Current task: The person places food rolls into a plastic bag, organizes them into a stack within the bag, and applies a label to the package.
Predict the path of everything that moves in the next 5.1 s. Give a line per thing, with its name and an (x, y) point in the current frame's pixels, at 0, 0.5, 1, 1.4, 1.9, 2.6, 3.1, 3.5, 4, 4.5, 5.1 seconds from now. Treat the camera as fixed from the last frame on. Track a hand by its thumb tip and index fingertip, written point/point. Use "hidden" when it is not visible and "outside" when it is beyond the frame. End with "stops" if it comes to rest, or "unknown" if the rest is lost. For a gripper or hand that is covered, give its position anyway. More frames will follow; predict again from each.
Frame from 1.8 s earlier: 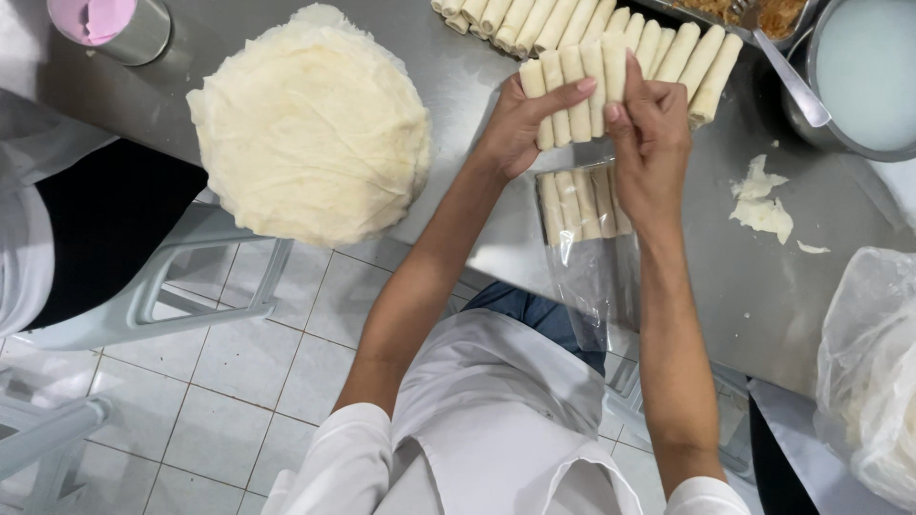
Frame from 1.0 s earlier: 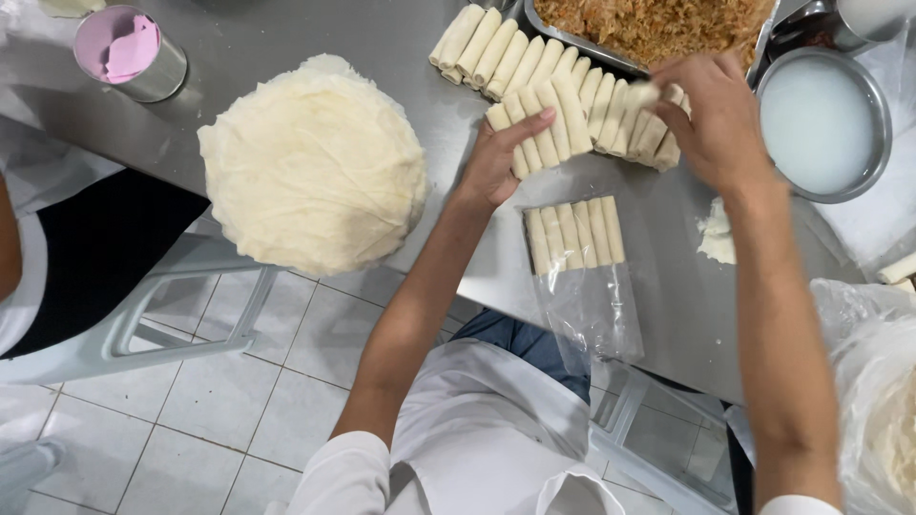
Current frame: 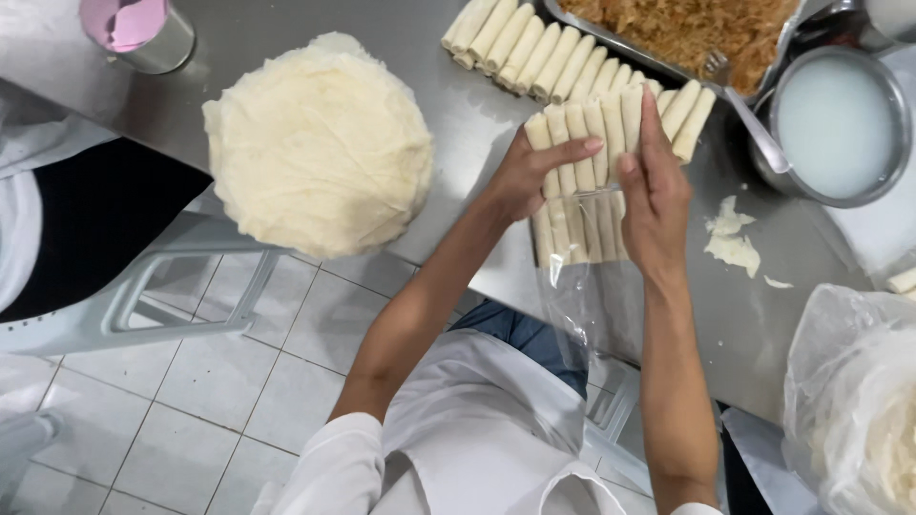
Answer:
bunch of spring rolls: (587, 140) (767, 235) (649, 421) (617, 365) (591, 343) (573, 317) (552, 251) (548, 249) (551, 256) stops
clear plastic bag with spring rolls: (587, 260) (587, 260) (587, 260) (587, 263) (577, 271) (567, 278) (543, 220) (538, 216) (550, 224) stops
left hand: (605, 152)/(614, 122) (812, 249)/(819, 185) (591, 386)/(561, 359) (568, 367)/(548, 378) (552, 367)/(537, 374) (550, 386)/(537, 389) (558, 309)/(552, 259) (571, 291)/(583, 259) (516, 309)/(523, 271) (521, 309)/(533, 267) (508, 319)/(521, 268)
right hand: (626, 159)/(660, 100) (731, 305)/(847, 258) (659, 465)/(675, 406) (627, 407)/(663, 365) (595, 390)/(636, 358) (578, 365)/(622, 335) (583, 362)/(587, 311) (585, 307)/(593, 317) (537, 310)/(561, 322) (516, 314)/(522, 308) (513, 293)/(520, 300)

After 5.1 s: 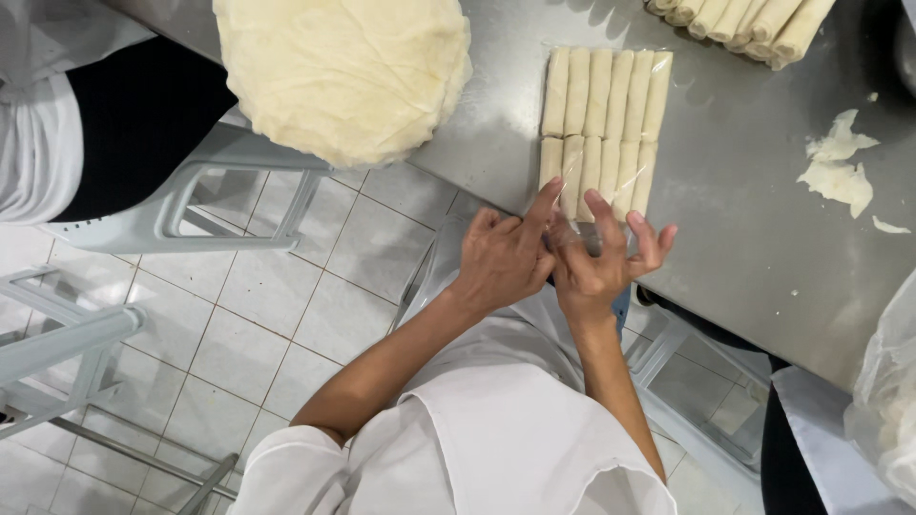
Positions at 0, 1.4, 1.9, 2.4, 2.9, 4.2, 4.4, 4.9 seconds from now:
pink paper label: hidden hidden hidden hidden hidden (680, 235) (665, 229) (625, 209)
left hand: (540, 250)/(561, 189) (587, 219)/(621, 190) (585, 230)/(601, 215) (548, 57)/outside unknown
right hand: (550, 221)/(557, 230) (632, 240)/(639, 246) (612, 231)/(646, 235) (631, 283)/(687, 239) (747, 248)/(733, 245) (647, 239)/(724, 201) (707, 263)/(764, 246) (721, 188)/(790, 143)

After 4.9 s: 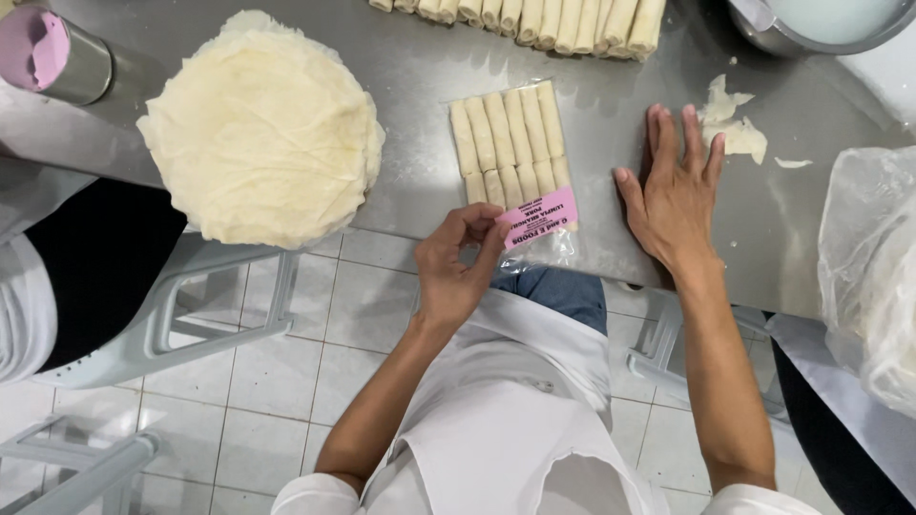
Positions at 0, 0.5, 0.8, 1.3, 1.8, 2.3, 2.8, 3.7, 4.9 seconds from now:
bunch of spring rolls: (518, 195) (518, 195) (518, 195) (518, 195) (518, 195) (514, 210) (514, 215) (490, 228) hidden
clear plastic bag with spring rolls: (514, 169) (514, 169) (514, 169) (507, 171) (510, 176) (507, 177) (508, 180) (501, 195) hidden
pink paper label: (537, 217) (586, 236) (564, 226) (550, 311) (555, 261) (520, 187) (514, 188) (498, 206) hidden
left hand: (507, 233)/(501, 219) (556, 253)/(555, 237) (539, 246)/(533, 232) (518, 258)/(516, 266) (529, 264)/(522, 286) (540, 272)/(528, 294) (508, 195)/(496, 190) (493, 274)/(504, 276) outside
right hand: (621, 174)/(664, 120) (564, 258)/(614, 189) (651, 268)/(674, 234) (637, 320)/(566, 320) (583, 322)/(565, 279) (579, 255)/(543, 204) (633, 244)/(545, 214) (511, 299)/(531, 307) (609, 231)/(607, 225)

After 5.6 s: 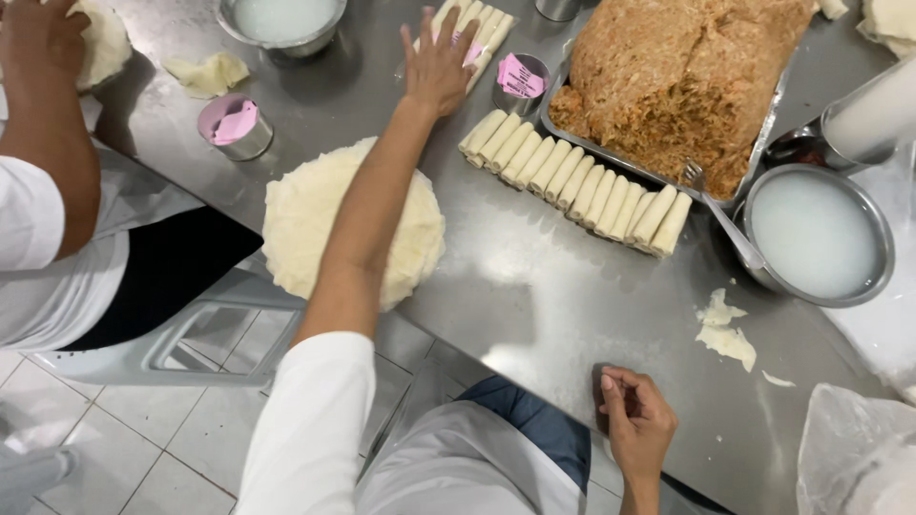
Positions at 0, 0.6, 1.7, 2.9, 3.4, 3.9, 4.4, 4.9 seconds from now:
clear plastic bag with spring rolls: (465, 46) (467, 39) (457, 87) stops
clear plastic bag: hidden hidden (559, 333) (583, 426) (644, 426) (637, 275) (625, 323) (623, 381)
left hand: (473, 63)/(463, 32) (487, 76)/(481, 44) (514, 288)/(555, 291) (613, 478)/(584, 442) (593, 402)/(585, 401) (602, 302)/(654, 277) (615, 425)/(644, 415) (622, 353)/(610, 333)
right hand: (610, 386)/(608, 380) (615, 387)/(612, 378) (588, 385)/(592, 379) (624, 437)/(660, 489) (696, 412)/(669, 407) (643, 343)/(631, 324) (666, 304)/(675, 259) (670, 369)/(677, 325)

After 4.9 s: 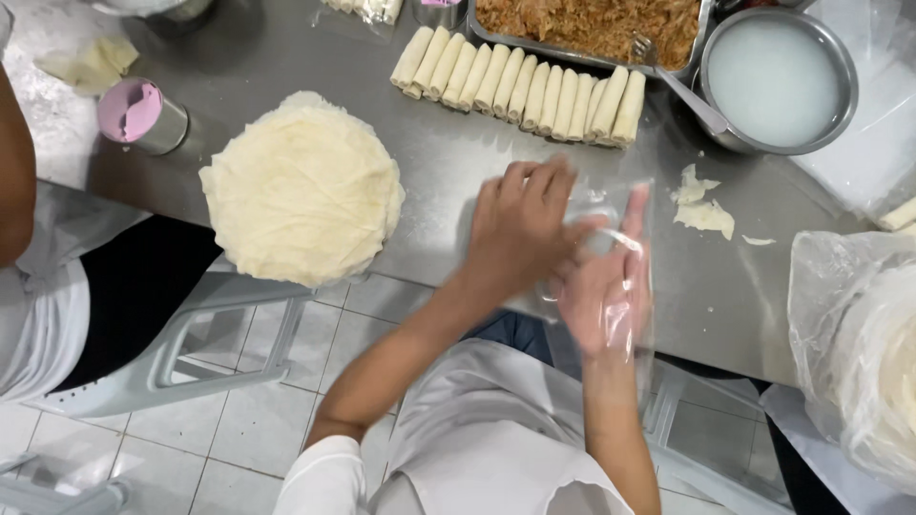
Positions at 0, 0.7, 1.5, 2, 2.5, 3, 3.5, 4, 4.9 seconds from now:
clear plastic bag: (601, 272) (594, 266) (526, 248) stops
bunch of spring rolls: hidden hidden hidden hidden hidden (476, 104) (524, 115) (527, 117) (422, 118)
single spring roll: hidden hidden (605, 80) (499, 110) (499, 166) (497, 171) (497, 171) (497, 171) (487, 173)
left hand: (598, 247)/(583, 232) (578, 202)/(555, 212) (625, 82)/(609, 66) (501, 103)/(507, 95) (513, 178)/(502, 146) (473, 96)/(493, 91) (523, 126)/(529, 103) (529, 130)/(531, 106) (433, 100)/(446, 85)
right hand: (647, 251)/(648, 206) (632, 337)/(600, 297) (591, 209)/(593, 179) (609, 104)/(605, 92) (619, 96)/(622, 91) (595, 140)/(579, 123) (540, 130)/(546, 110) (523, 154)/(549, 106) (508, 181)/(497, 167)

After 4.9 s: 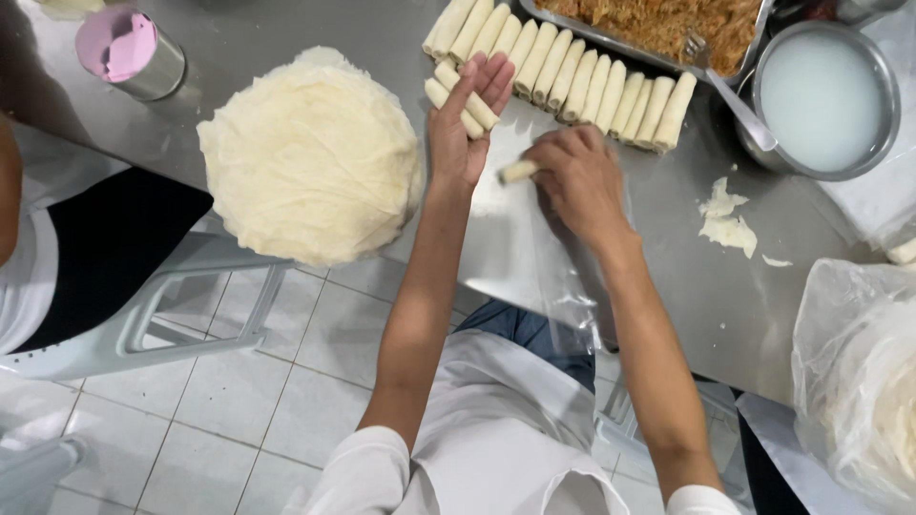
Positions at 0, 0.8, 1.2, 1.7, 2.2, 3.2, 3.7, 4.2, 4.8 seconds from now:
bunch of spring rolls: (461, 100) (546, 137) (523, 121) (552, 137) (492, 100) (546, 131) (544, 126) (553, 130) (521, 113)
single spring roll: (524, 169) (565, 135) (541, 115) hidden hidden hidden hidden hidden hidden
single spring roll: hidden hidden hidden hidden (558, 130) (555, 172) stops
left hand: (479, 83)/(490, 67) (580, 142)/(578, 130) (551, 115)/(555, 96) (581, 137)/(575, 134) (538, 109)/(533, 102) (567, 134)/(564, 126) (580, 124)/(570, 118) (575, 132)/(566, 120) (541, 112)/(535, 92)
right hand: (543, 179)/(533, 163) (573, 160)/(580, 119) (609, 113)/(619, 116) (595, 150)/(597, 122) (559, 165)/(563, 132) (586, 145)/(592, 112) (666, 129)/(693, 118) (605, 148)/(615, 112) (579, 149)/(585, 119)

